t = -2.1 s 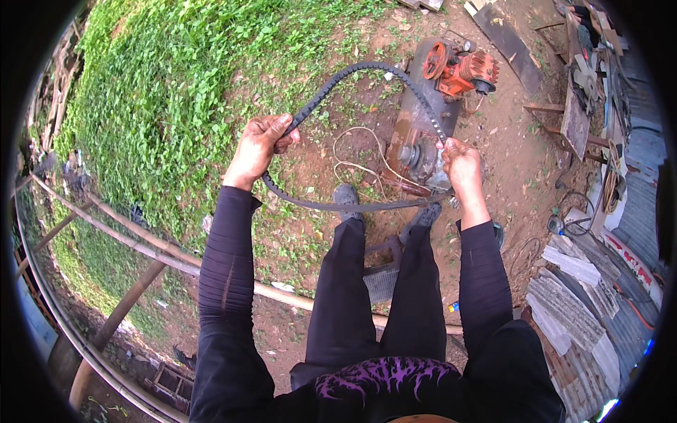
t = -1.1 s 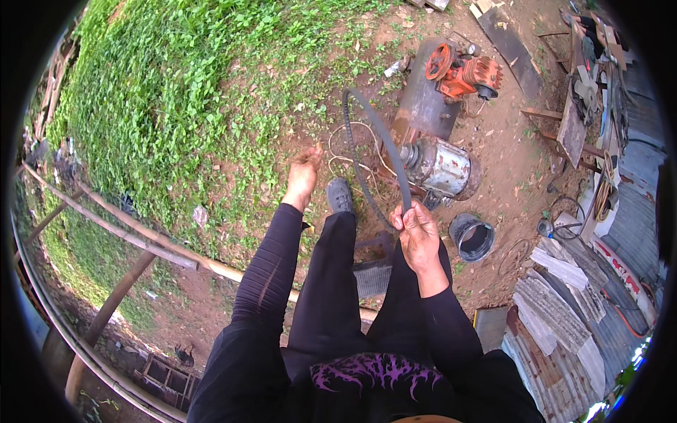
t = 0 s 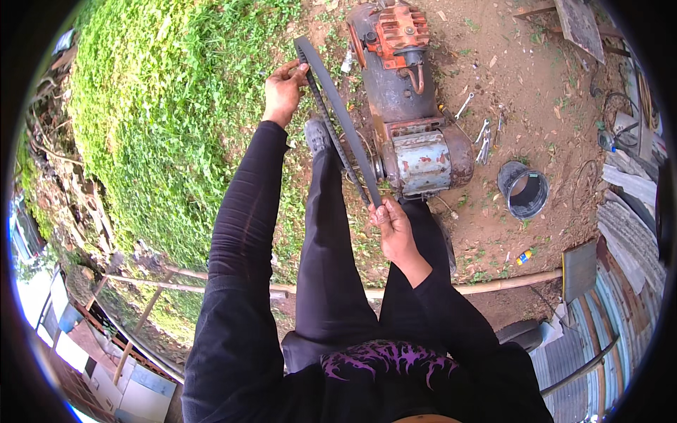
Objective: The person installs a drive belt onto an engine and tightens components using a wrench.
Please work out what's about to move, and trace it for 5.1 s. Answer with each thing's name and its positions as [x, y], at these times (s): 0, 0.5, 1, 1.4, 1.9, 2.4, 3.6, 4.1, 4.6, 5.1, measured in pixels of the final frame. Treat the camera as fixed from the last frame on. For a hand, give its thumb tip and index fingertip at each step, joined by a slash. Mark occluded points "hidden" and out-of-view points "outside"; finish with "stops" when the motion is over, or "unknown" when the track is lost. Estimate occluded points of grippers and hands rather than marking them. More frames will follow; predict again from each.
black toothed drive belt: [341, 122] [382, 71] [385, 87] [395, 84] [331, 122] [346, 138] [372, 97] [369, 97] [374, 89] [366, 81]
left hand: [305, 66]/[302, 63] [351, 50]/[352, 38] [359, 53]/[355, 47] [354, 51]/[359, 40] [310, 76]/[308, 68] [339, 81]/[335, 76] [349, 30]/[348, 30] [356, 47]/[356, 48] [357, 49]/[358, 54] [353, 38]/[353, 28]
right hand: [378, 207]/[373, 211] [367, 114]/[359, 119] [379, 148]/[372, 152] [380, 133]/[373, 136] [351, 188]/[353, 185] [387, 199]/[392, 192] [362, 59]/[359, 67] [364, 43]/[367, 49] [356, 28]/[368, 23] [358, 38]/[367, 34]

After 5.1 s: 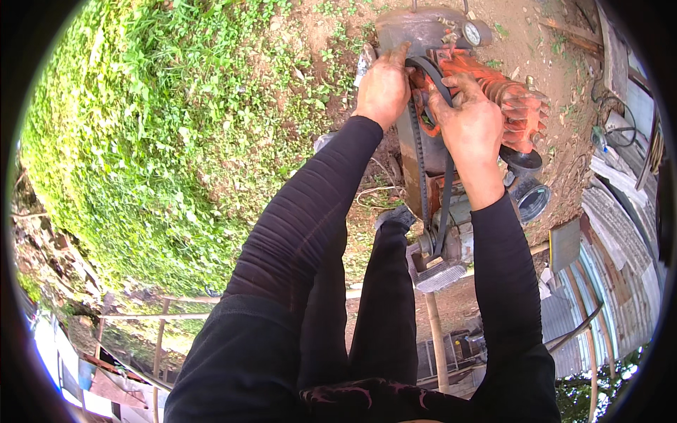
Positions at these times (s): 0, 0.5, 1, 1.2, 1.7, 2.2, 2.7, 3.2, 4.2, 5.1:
black toothed drive belt: [439, 157] [445, 154] [432, 162] [431, 159] [441, 158] [449, 153] [457, 155] [457, 153] [458, 153] [379, 156]
rusty air compressor with orange pump and grey motor: [450, 153] [450, 153] [450, 153] [450, 153] [450, 153] [450, 153] [450, 153] [450, 153] [450, 153] [436, 140]
left hand: [407, 70]/[407, 53] [408, 58]/[415, 48] [413, 63]/[412, 61] [411, 62]/[407, 59] [410, 74]/[408, 66] [410, 63]/[412, 60] [417, 76]/[408, 69] [411, 73]/[410, 65] [411, 75]/[410, 58] outside
right hand: [440, 94]/[450, 86] [440, 67]/[444, 68] [429, 81]/[434, 55] [421, 72]/[425, 46] [417, 67]/[421, 48] [424, 62]/[430, 52] [419, 47]/[419, 40] [426, 49]/[428, 43] [486, 147]/[481, 131] [467, 241]/[456, 232]

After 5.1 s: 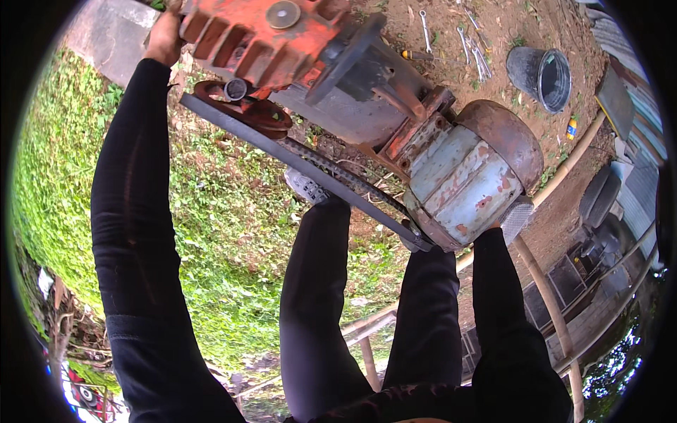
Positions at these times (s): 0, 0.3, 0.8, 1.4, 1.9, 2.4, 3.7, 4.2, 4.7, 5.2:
black toothed drive belt: [307, 169] [307, 169] [307, 169] [307, 169] [307, 169] [421, 151] [336, 153] [342, 114] [352, 75] [343, 81]
rusty air compressor with orange pump and grey motor: [360, 106] [362, 108] [343, 109] [333, 84] stops
left hand: [198, 16]/[197, 13] [191, 41]/[194, 37] [159, 109]/[164, 100] [168, 147]/[166, 139] [266, 329]/[256, 322] [389, 157]/[382, 124] [227, 218]/[223, 213] [231, 186]/[229, 177] [221, 168]/[198, 145] [226, 169]/[219, 159]
right hand: [501, 182]/[485, 176] [507, 169]/[493, 163] [520, 101]/[507, 97] [511, 40]/[499, 39] [481, 201]/[500, 154] [466, 191]/[486, 151] [292, 205]/[284, 192] [274, 186]/[270, 187] [288, 134]/[288, 130] [282, 130]/[283, 123]

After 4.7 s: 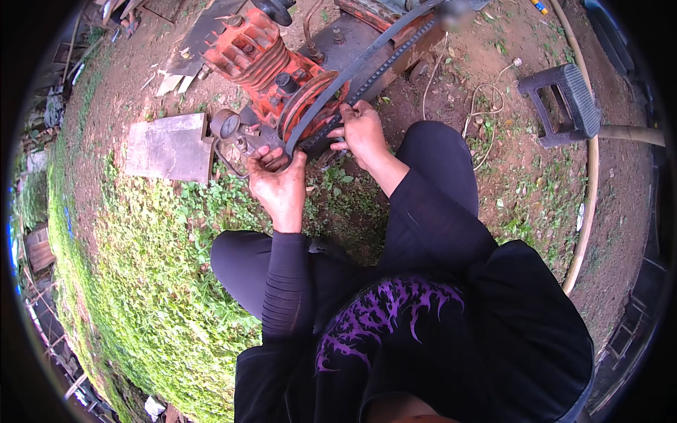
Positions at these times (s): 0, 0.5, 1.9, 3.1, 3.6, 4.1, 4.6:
black toothed drive belt: [365, 61] [362, 71] [358, 68] [369, 71] [357, 77] [357, 79] [350, 84]
left hand: [298, 150]/[270, 141] [303, 150]/[294, 147] [323, 142]/[309, 133] [305, 151]/[297, 128] [297, 152]/[284, 137] [307, 152]/[287, 122] [319, 142]/[285, 113]
right hand: [344, 105]/[344, 110] [340, 113]/[339, 114] [311, 124]/[330, 116] [343, 115]/[335, 107] [352, 118]/[350, 111] [366, 90]/[366, 79] [335, 101]/[298, 113]

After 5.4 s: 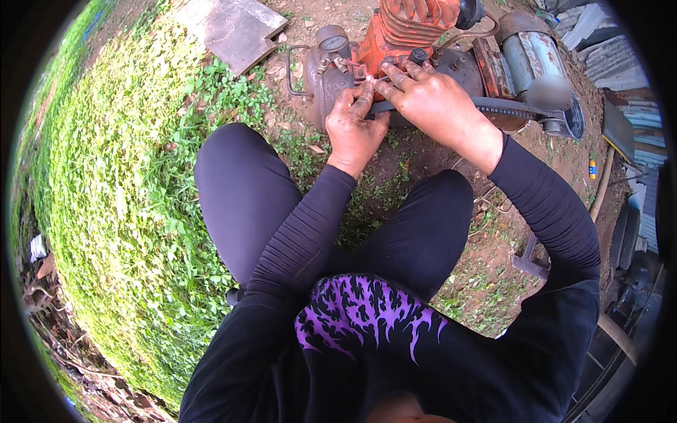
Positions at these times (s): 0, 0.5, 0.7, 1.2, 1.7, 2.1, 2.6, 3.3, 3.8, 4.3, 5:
black toothed drive belt: [465, 105] [477, 106] [478, 102] [476, 103] [478, 98] [468, 93] [475, 92] [460, 79] [438, 91] [367, 98] [349, 98]
left hand: [381, 110]/[372, 83] [380, 115]/[381, 79] [379, 113]/[384, 73] [385, 113]/[397, 78] [394, 115]/[403, 79] [391, 111]/[397, 79] [377, 105]/[387, 77] [337, 102]/[354, 69] [304, 113]/[315, 72] [314, 115]/[332, 88] [304, 112]/[318, 93]
right hand: [402, 96]/[386, 78] [421, 106]/[400, 75] [423, 103]/[413, 77] [428, 107]/[443, 104] [432, 104]/[452, 104] [433, 100]/[444, 97] [440, 120]/[444, 114] [484, 168]/[479, 173] [520, 165]/[517, 169] [516, 120]/[515, 120] [498, 119]/[499, 117]

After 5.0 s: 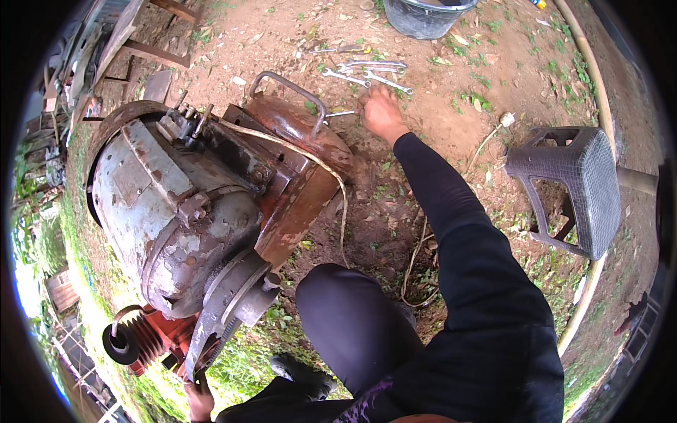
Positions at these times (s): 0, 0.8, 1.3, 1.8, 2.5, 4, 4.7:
black toothed drive belt: [215, 317] [271, 285] [218, 334] [198, 354] [180, 354] [193, 343] [191, 347]
silver open-ended wrench: hidden hidden [424, 41] [248, 359] [214, 357] [210, 372] [215, 355]
left hand: [200, 375]/[193, 363] [209, 375]/[191, 359] [210, 360]/[190, 350] [204, 365]/[186, 353] [201, 367]/[190, 353] [209, 359]/[196, 345] [209, 359]/[197, 345]
right hand: [363, 109]/[363, 103] [406, 77]/[408, 74] [439, 75]/[424, 79] [265, 374]/[275, 372] [236, 373]/[241, 372] [224, 387]/[222, 375] [224, 362]/[228, 359]

